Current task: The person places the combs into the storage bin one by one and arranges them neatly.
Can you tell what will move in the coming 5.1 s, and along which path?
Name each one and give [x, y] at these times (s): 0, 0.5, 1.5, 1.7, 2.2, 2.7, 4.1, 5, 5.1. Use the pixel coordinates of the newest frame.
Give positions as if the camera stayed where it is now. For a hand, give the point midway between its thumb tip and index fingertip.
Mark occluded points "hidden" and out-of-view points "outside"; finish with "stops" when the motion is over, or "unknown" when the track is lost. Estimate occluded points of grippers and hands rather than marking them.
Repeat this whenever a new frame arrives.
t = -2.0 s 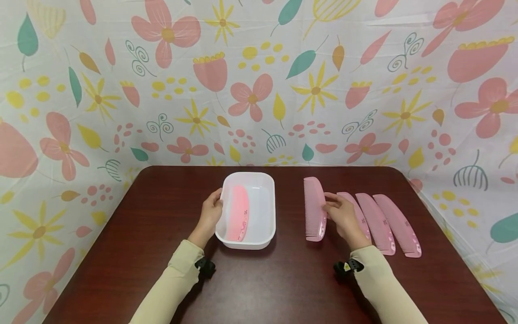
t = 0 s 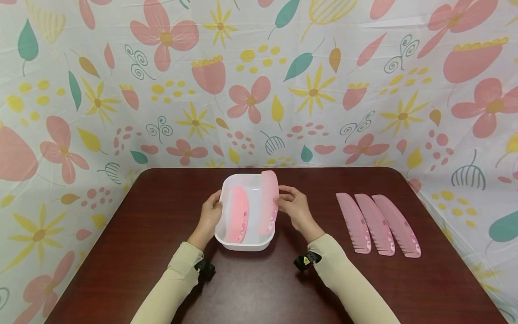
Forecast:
pink plastic comb: [270, 202] [257, 204] [239, 211] stops
right hand: [285, 193] [273, 195] [257, 203] [256, 205] [255, 206] [254, 208] [296, 186] [344, 187] [347, 188]

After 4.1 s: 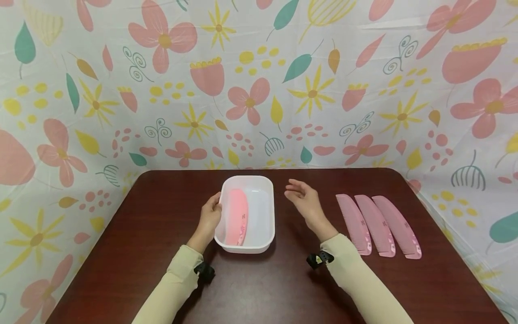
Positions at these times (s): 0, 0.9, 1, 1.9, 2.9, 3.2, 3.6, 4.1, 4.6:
pink plastic comb: [355, 223] [355, 223] [355, 223] [355, 223] [355, 223] [351, 222] [348, 222] [345, 223] [342, 223]
right hand: [296, 187] [343, 188] [347, 189] [368, 204] [365, 211] [363, 213] stops

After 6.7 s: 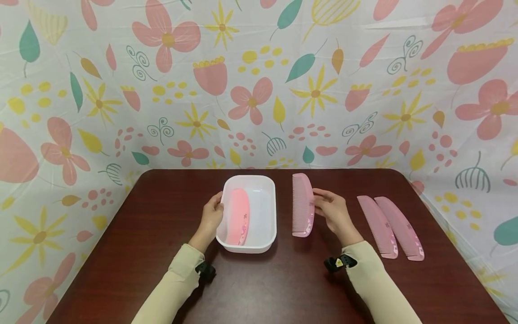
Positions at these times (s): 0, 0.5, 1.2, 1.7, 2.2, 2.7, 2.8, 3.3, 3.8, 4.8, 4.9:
pink plastic comb: [303, 205] [290, 204] [274, 204] [270, 208] [269, 210] [267, 214] [258, 219] stops
right hand: [321, 195] [308, 193] [292, 193] [286, 196] [285, 197] [283, 199] [284, 199] [292, 197] [327, 195] [387, 214] [388, 215]

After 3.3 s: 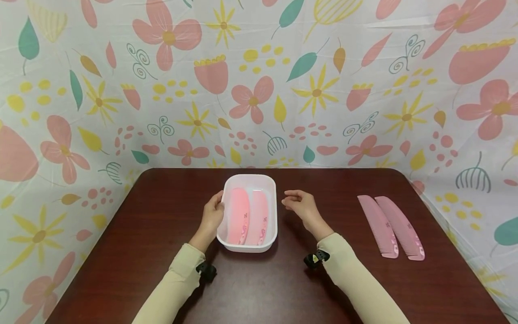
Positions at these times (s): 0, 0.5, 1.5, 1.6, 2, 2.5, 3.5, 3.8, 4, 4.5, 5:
pink plastic comb: [379, 225] [379, 225] [379, 225] [379, 225] [379, 225] [376, 227] [373, 225] [372, 225] [370, 222] [364, 217] [352, 211]
right hand: [293, 196] [327, 195] [387, 213] [388, 214] [389, 217] [386, 219] [387, 215] [388, 215] [387, 214] [382, 207] [370, 201]

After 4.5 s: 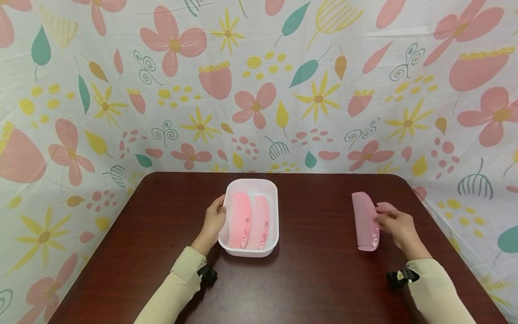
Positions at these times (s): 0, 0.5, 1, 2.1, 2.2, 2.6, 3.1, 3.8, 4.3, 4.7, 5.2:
pink plastic comb: [366, 221] [354, 215] [349, 213] [327, 210] [324, 210] [313, 209] [295, 207] [281, 210] [275, 212] [270, 216] [260, 221]
right hand: [383, 212] [371, 206] [366, 204] [345, 202] [342, 202] [331, 201] [312, 198] [297, 201] [291, 203] [287, 204] [299, 201]

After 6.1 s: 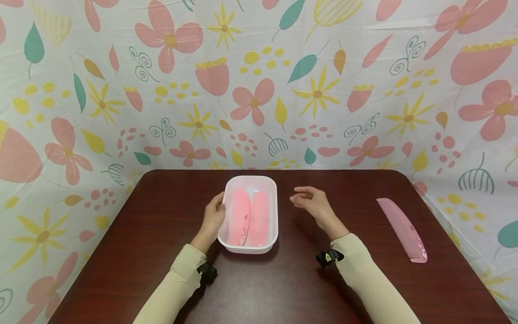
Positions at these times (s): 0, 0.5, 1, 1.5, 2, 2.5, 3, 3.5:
right hand: [302, 194] [286, 195] [270, 199] [263, 205] [262, 212] [263, 216] [264, 217] [259, 220]

